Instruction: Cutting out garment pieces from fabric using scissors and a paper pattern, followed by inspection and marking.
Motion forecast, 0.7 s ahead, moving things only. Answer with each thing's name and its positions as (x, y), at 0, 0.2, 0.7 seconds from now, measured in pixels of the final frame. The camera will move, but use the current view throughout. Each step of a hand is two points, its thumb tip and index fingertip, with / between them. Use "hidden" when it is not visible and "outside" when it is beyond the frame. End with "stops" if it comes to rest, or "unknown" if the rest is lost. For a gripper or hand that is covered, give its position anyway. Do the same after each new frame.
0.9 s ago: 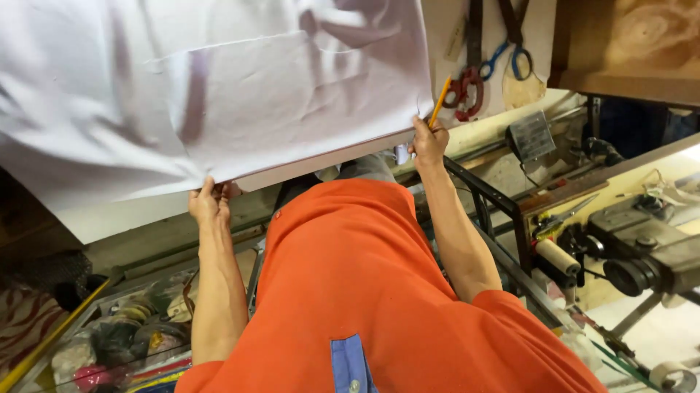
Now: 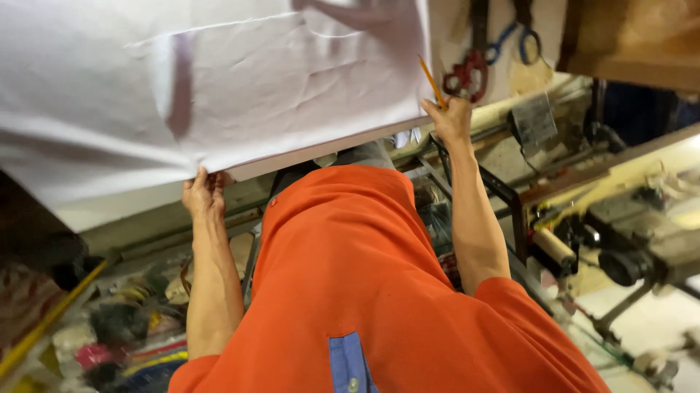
white fabric: (224, 76) (227, 84) (267, 44)
yellow pencil: (433, 83) (437, 62) (232, 131)
left hand: (202, 166)/(195, 168) (208, 162)/(202, 164) (218, 159)/(215, 162)
right hand: (419, 103)/(432, 112) (449, 83)/(449, 85) (239, 130)/(244, 118)

